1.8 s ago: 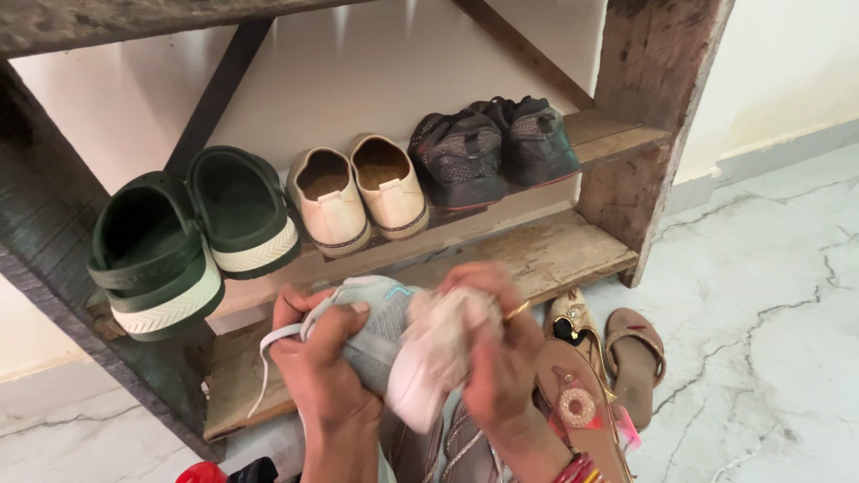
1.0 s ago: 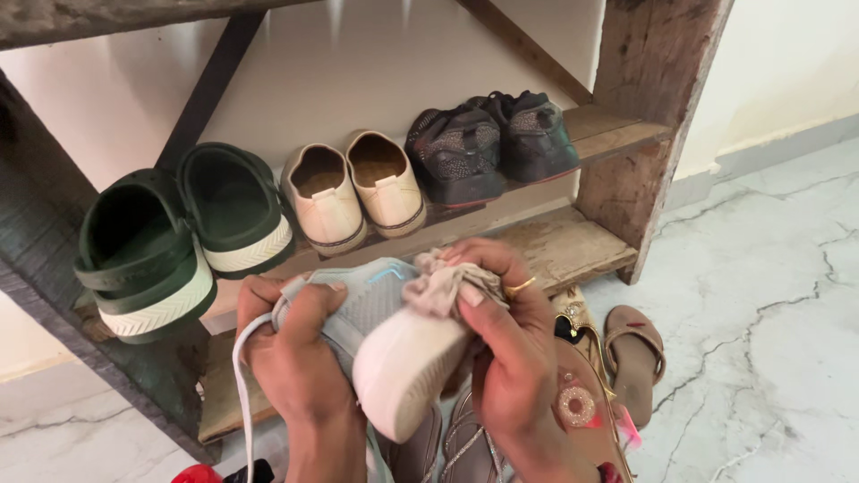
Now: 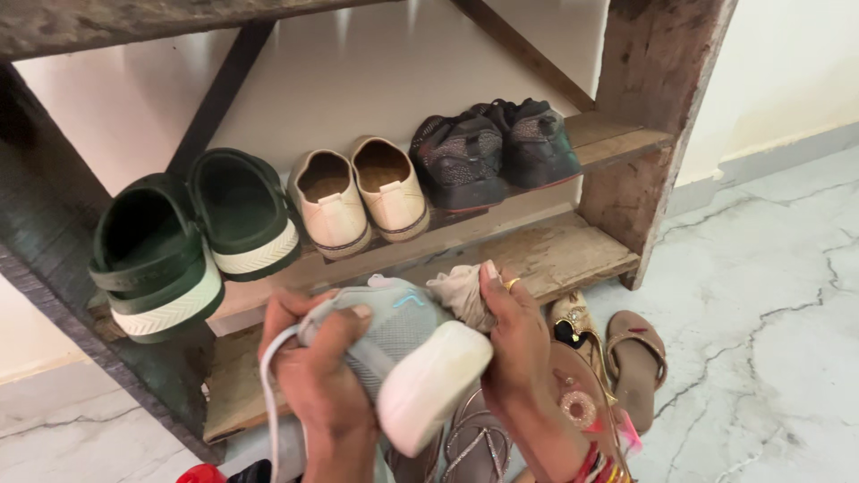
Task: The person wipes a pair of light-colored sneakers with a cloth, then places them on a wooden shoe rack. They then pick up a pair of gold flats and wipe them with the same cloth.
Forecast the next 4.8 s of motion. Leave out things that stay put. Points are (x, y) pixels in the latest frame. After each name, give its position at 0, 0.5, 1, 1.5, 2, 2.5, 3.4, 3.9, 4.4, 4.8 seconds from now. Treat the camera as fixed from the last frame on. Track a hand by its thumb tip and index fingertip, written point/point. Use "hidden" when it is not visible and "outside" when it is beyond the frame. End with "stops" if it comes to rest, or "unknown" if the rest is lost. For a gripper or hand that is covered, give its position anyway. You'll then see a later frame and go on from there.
light grey sneaker: (400, 349) (416, 354) (389, 347) (364, 335) (356, 343) (338, 319) (381, 356) (391, 413) stops
light grey sneaker: hidden (299, 426) (299, 426) (299, 426) (299, 426) (299, 426) (299, 426) (312, 415) (320, 417) (320, 417)
beige cleaning cloth: (459, 293) (467, 302) (447, 299) (418, 286) (402, 278) (385, 292) (464, 385) (420, 337) (347, 371) (305, 396)
left hand: (356, 316)/(329, 319) (370, 331)/(342, 326) (346, 320)/(327, 323) (325, 315)/(298, 324) (346, 317)/(330, 322) (329, 302)/(311, 308) (442, 451)/(445, 415) (398, 417)/(360, 394) (397, 431)/(369, 396) (408, 417)/(366, 389)
right hand: (495, 267)/(468, 272) (494, 282)/(475, 278) (488, 268)/(456, 279) (466, 278)/(436, 280) (395, 302)/(386, 279) (371, 360)/(357, 341) (452, 391)/(451, 381) (438, 341)/(460, 297) (377, 368)/(367, 368) (338, 394)/(333, 399)

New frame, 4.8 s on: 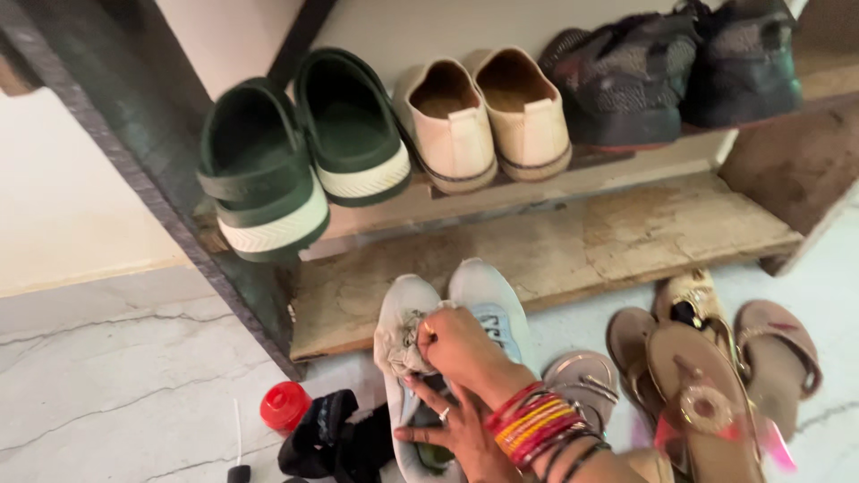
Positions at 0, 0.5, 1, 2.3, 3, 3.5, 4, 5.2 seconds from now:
light grey sneaker: (490, 322) (490, 322) (540, 356) outside outside outside outside outside
light grey sneaker: (413, 376) (420, 376) (438, 379) outside outside outside (853, 60) (853, 60)
beige cleaning cloth: (401, 346) (553, 336) (636, 419) hidden hidden hidden hidden hidden
left hand: (500, 384)/(456, 345) (478, 413)/(450, 359) (500, 413)/(483, 390) outside outside outside (769, 89)/(704, 14) (505, 163)/(448, 90)
right hand: (428, 347)/(422, 350) (557, 383)/(546, 368) (525, 448)/(500, 392) outside outside outside (800, 100)/(851, 16) (529, 194)/(521, 97)

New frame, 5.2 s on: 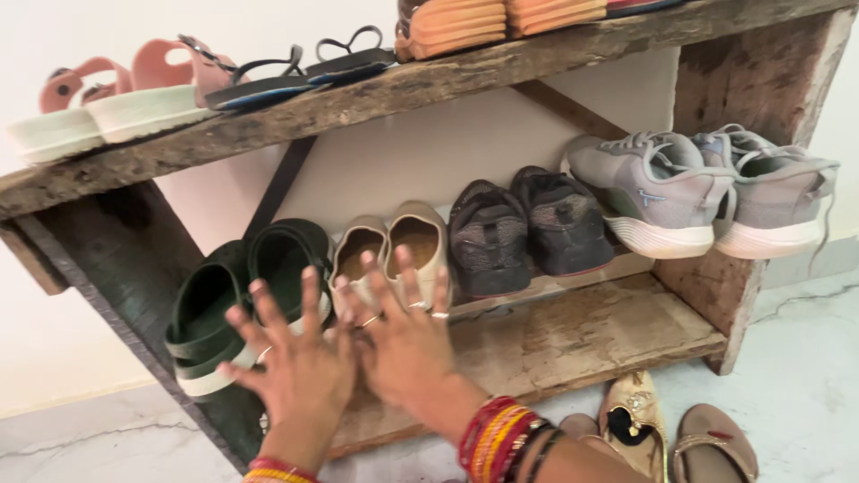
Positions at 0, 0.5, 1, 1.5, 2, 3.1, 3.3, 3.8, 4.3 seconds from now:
left hand: (349, 320)/(309, 272) (283, 369)/(257, 294) (23, 174)/outside (116, 109)/(102, 85) (139, 53)/(134, 36) (407, 31)/(420, 29) (435, 31)/outside (523, 1)/outside (556, 25)/(544, 26)
right hand: (357, 347)/(342, 284) (249, 344)/(214, 277) (64, 188)/(30, 101) (95, 133)/(81, 52) (129, 91)/(171, 44) (421, 14)/(457, 15) outside (581, 24)/(611, 30) (635, 59)/(645, 27)

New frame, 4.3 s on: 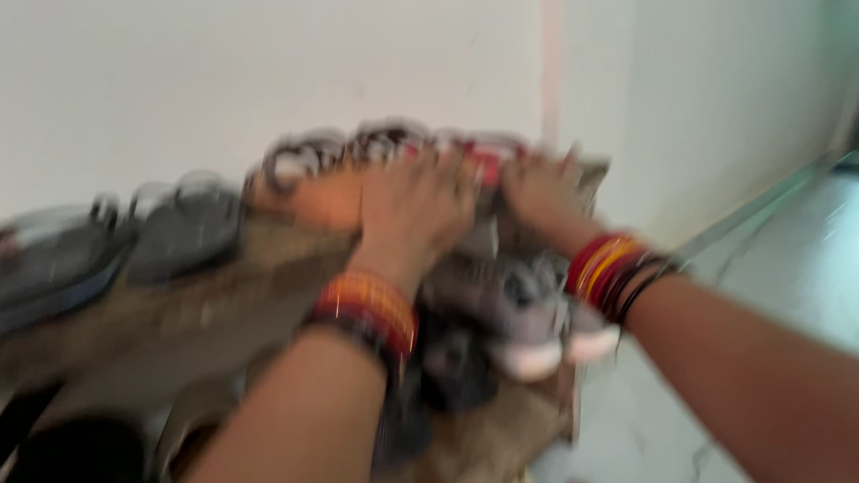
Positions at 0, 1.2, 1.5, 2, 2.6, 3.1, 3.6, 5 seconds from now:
left hand: (470, 171)/(451, 166) outside outside outside outside outside outside outside
right hand: (510, 185)/(510, 159) outside outside outside outside outside outside outside

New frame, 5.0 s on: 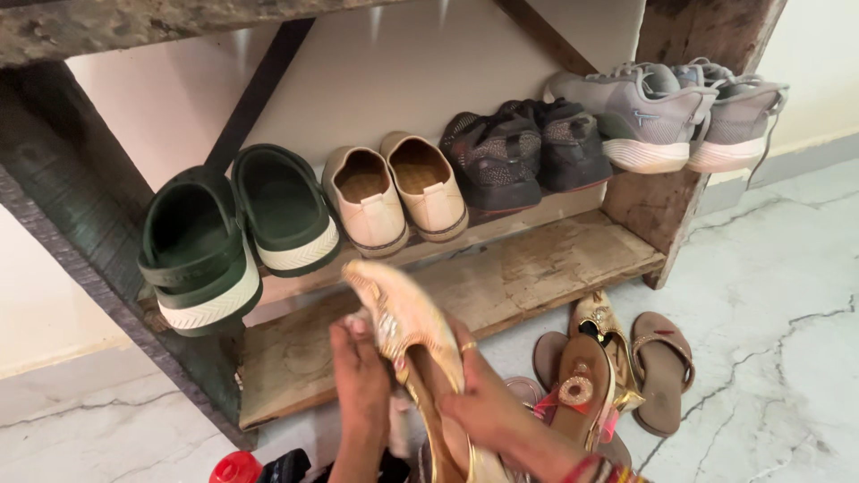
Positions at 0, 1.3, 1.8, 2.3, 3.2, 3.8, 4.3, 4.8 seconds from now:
beige cleaning cloth: (383, 382) (441, 361) (402, 403) (417, 395) (447, 378) (405, 428) (454, 360) (430, 362)
gold embellished flat: (427, 369) (436, 411) (405, 390) (419, 394) (393, 389) (386, 378) (401, 393) (422, 395)
left hand: (358, 328)/(371, 329) (379, 337)/(393, 318) (336, 351)/(402, 332) (354, 360)/(408, 339) (316, 334)/(373, 311) (313, 338)/(370, 318) (331, 341)/(382, 320) (353, 344)/(404, 331)
right hand: (444, 400)/(437, 316) (449, 395)/(440, 371) (428, 428)/(397, 389) (416, 380)/(404, 372) (471, 372)/(441, 362) (457, 424)/(410, 391) (460, 364)/(451, 345) (422, 394)/(417, 368)

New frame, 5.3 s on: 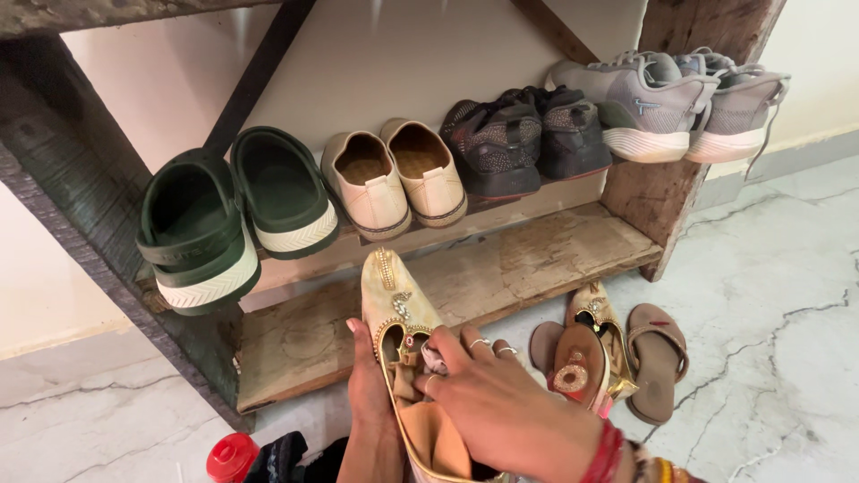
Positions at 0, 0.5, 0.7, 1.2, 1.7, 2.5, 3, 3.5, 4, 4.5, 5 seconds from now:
beige cleaning cloth: (436, 360) (447, 364) (450, 381) (552, 357) (546, 367) (486, 304) (492, 357) (429, 409) (417, 338) (433, 351) (434, 358)
gold embellished flat: (416, 373) (416, 368) (420, 368) (429, 374) (424, 369) (442, 355) (421, 377) (374, 372) (402, 376) (340, 340) (315, 345)
left hand: (348, 322)/(399, 311) (343, 325)/(392, 309) (351, 328)/(396, 303) (368, 339)/(422, 322) (353, 328)/(397, 312) (431, 351)/(417, 315) (401, 350)/(416, 348) (356, 353)/(366, 356) (385, 351)/(390, 336) (343, 334)/(338, 325) (362, 348)/(330, 346)
right hand: (453, 404)/(426, 380) (455, 411)/(427, 362) (462, 425)/(423, 369) (462, 432)/(453, 357) (449, 415)/(430, 358) (492, 265)/(480, 257) (493, 318)/(479, 296) (445, 397)/(422, 369) (428, 338)/(420, 313) (431, 410)/(443, 321) (432, 382)/(453, 350)

